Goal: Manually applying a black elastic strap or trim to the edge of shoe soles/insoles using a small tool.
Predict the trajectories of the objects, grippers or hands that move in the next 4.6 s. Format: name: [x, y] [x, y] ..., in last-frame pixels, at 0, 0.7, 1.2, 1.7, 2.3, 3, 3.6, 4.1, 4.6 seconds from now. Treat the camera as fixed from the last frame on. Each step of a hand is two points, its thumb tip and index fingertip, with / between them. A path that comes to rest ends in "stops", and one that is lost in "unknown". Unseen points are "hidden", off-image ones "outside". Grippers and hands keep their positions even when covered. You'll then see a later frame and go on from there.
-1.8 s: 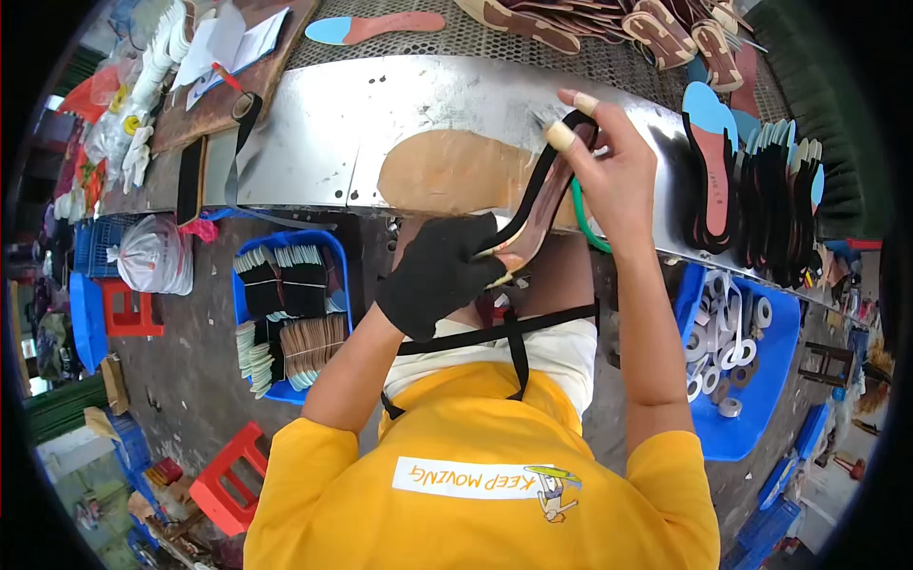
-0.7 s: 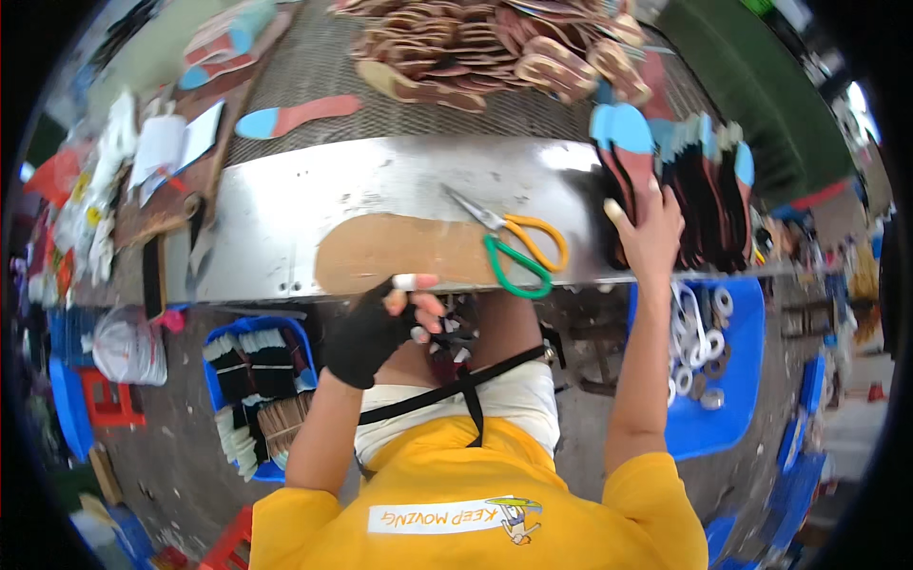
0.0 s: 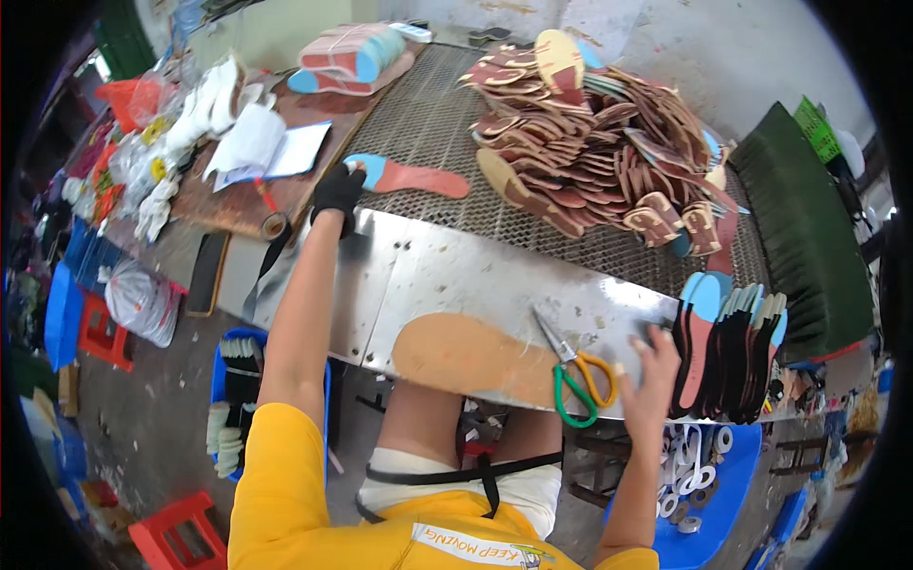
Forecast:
pink and blue insole: [402, 175] [407, 259] [391, 244] [393, 248] [399, 259] [410, 260] [396, 279] stops
bunch of pink and blue insoles: hidden hidden hidden hidden outside [478, 262] [464, 275] [464, 262] [468, 258]
left hand: [360, 172]/[355, 168] [372, 225]/[370, 230] [370, 232]/[353, 206] [373, 236]/[342, 199] [375, 236]/[351, 201] [377, 291]/[375, 268] [358, 422]/[354, 409] [466, 330]/[470, 303] [487, 309]/[480, 288]
right hand: [622, 372]/[635, 343] [523, 74]/[525, 54] [539, 82]/[509, 62] [548, 72]/[521, 57] outside [543, 315]/[542, 303] [515, 432]/[511, 417] [483, 294]/[509, 276] [535, 257]/[539, 243]

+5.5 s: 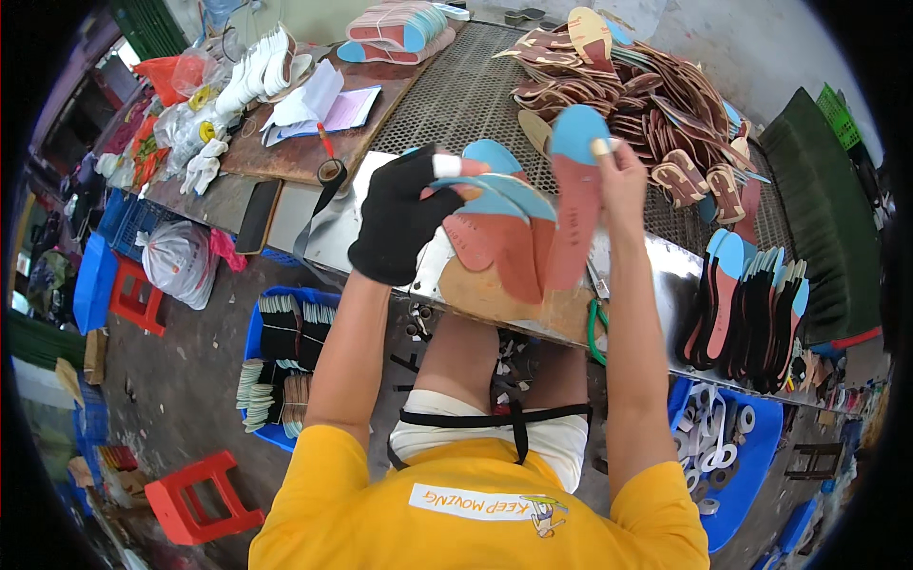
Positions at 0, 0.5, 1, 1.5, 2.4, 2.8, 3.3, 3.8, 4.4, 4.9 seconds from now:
pink and blue insole: [536, 235] [520, 245] [535, 206] stops
pink and blue insole: [506, 235] [492, 265] [450, 234] [429, 262] [488, 294] stops
black elastic strap: [492, 419] [492, 419] [492, 419] [492, 419] [484, 420] [445, 407] [448, 434] [486, 401] [520, 351] [532, 364]
left hand: [467, 196]/[478, 170] [482, 213]/[477, 189] [370, 222]/[368, 213] [333, 250]/[351, 241] [399, 417]/[406, 399] [401, 411]/[398, 397] [367, 395]/[367, 382] [364, 378]/[368, 367] [512, 365]/[516, 341] [516, 362]/[521, 355]
right hand: [592, 142]/[589, 147] [504, 202]/[498, 189] [582, 111]/[588, 96] [549, 239]/[546, 229] [518, 389]/[514, 376] [471, 404]/[464, 358] [541, 443]/[537, 410] [619, 428]/[618, 421] [518, 381]/[517, 374] [618, 338]/[629, 320]

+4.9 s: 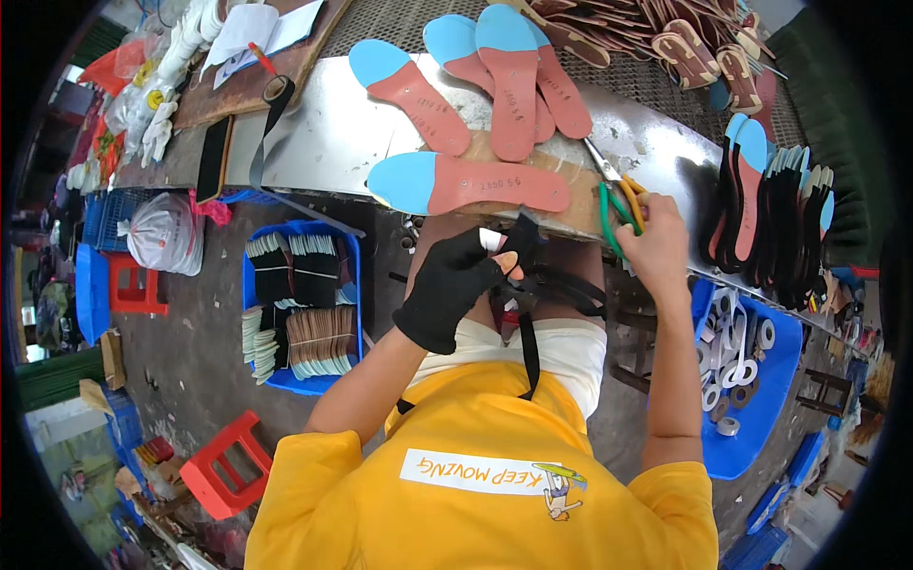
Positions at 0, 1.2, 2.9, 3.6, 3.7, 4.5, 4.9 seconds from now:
green and yellow scissors: [613, 185] [648, 194] [643, 161] stops
pink and blue insole: [465, 184] [465, 184] [490, 168] [500, 180] [500, 182] [514, 191] [506, 204]
black elastic strap: [531, 264] [538, 281] [499, 153] [527, 160] [523, 161] [559, 190] [583, 204]
left hand: [508, 262]/[514, 252] [518, 287]/[516, 266] [474, 170]/[462, 145] [461, 176]/[478, 150] [460, 176]/[483, 153] [532, 181]/[537, 159] [533, 197]/[538, 181]
right hand: [632, 229]/[642, 207] [648, 227]/[667, 206] [499, 150]/[501, 140] [523, 153]/[525, 152] [539, 166]/[540, 160] [567, 199]/[564, 187] [592, 211]/[595, 200]

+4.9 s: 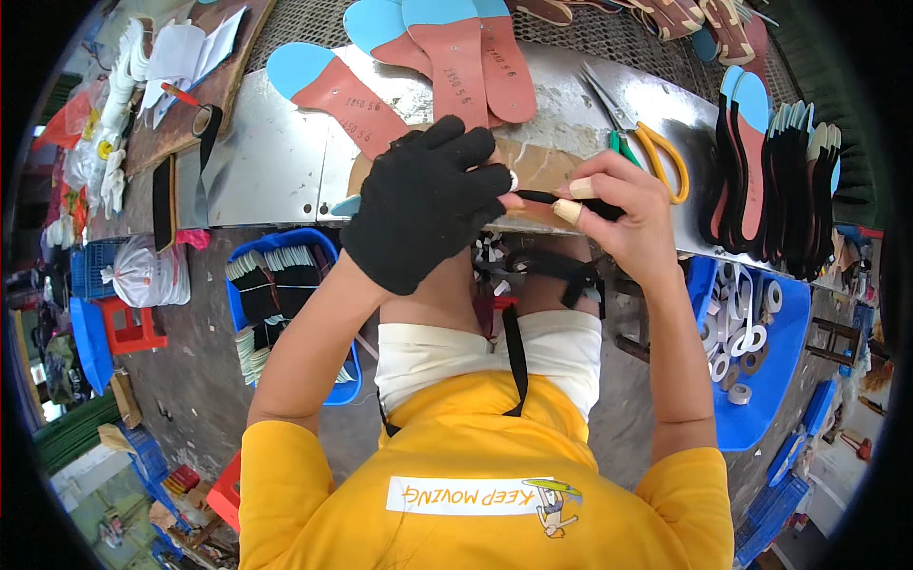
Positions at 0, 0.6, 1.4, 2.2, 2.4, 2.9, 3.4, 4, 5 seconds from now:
green and yellow scissors: [631, 135] [631, 135] [631, 135] [631, 135] [631, 135] [624, 137] [557, 335] [600, 309] [621, 211]
pink and blue insole: [464, 209] [386, 299] [432, 253] [387, 245] [375, 238] [399, 333] [361, 271] [382, 248] [508, 255]
black elastic strap: [556, 201] [541, 211] [507, 205] [489, 222] [486, 219] [475, 289] [448, 205] [547, 254] hidden
left hand: [493, 200]/[495, 181] [419, 305]/[426, 249] [440, 194]/[458, 185] [423, 219]/[451, 212] [415, 216]/[445, 209] [389, 245]/[434, 259] [361, 206]/[385, 205] [401, 213]/[419, 207] [510, 229]/[511, 218]
right hand: [569, 205]/[572, 192] [638, 244]/[632, 249] [510, 258]/[522, 238] [535, 262]/[531, 240] [532, 271]/[531, 250] [647, 175]/[662, 152] [536, 387]/[563, 325] [565, 322]/[602, 295] [531, 223]/[567, 235]

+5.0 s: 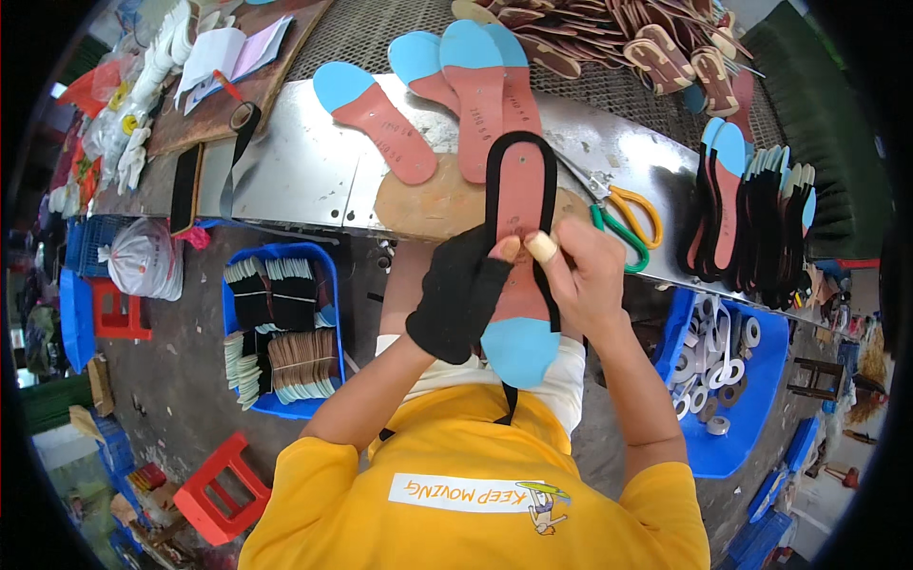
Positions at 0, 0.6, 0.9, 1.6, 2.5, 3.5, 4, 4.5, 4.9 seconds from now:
pink and blue insole: [377, 121] [377, 121] [377, 121] [377, 121] [377, 121] [377, 121] [386, 134] [444, 161] [463, 200]
pink and blue insole: [519, 259] [519, 290] [540, 236] [541, 229] [502, 251] [728, 185] stops
black elastic strap: hidden hidden hidden hidden hidden [540, 219] [579, 214] [565, 225] [589, 186]
left hand: [518, 244]/[518, 237] [509, 274]/[535, 267] [515, 263]/[526, 214] [494, 304]/[504, 251] [456, 269]/[493, 246] [491, 226]/[487, 212] [403, 168]/[378, 148] [423, 218]/[403, 179] [421, 192]/[418, 166]
right hand: [535, 241]/[563, 253] [546, 169]/[513, 162] [572, 158]/[575, 165] [584, 156]/[592, 137] [584, 200]/[566, 167] [545, 206]/[529, 193] [559, 210]/[547, 202] [540, 226]/[539, 212] [566, 200]/[563, 187]

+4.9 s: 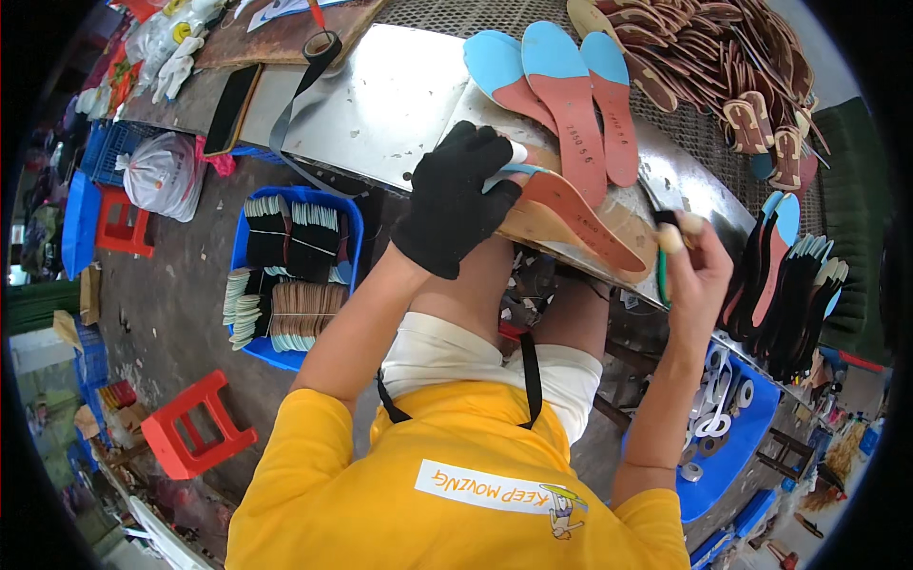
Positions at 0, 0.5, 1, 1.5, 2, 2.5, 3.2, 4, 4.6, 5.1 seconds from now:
pink and blue insole: [564, 207] [538, 190] [544, 197] [550, 204] [553, 211] [560, 225] [526, 284] [533, 253] [488, 211] [492, 174]
black elastic strap: [666, 224] [559, 174] [572, 185] [579, 201] [614, 229] [627, 249] [631, 246] [602, 213] [607, 214] [596, 234]
left hand: [515, 183]/[520, 155] [524, 186]/[524, 155] [517, 185]/[544, 164] [520, 191]/[556, 179] [584, 210]/[593, 196] [588, 231]/[598, 215] [552, 283]/[561, 248] [533, 159]/[562, 165] [528, 136]/[532, 134] [599, 196]/[596, 217]
right hand: [652, 235]/[652, 222] [558, 179]/[562, 162] [568, 183]/[569, 175] [588, 217]/[598, 209] [619, 237]/[620, 226] [631, 259]/[637, 250] [696, 314]/[687, 311] [616, 330]/[619, 288] [635, 274]/[628, 252] [605, 225]/[598, 212]

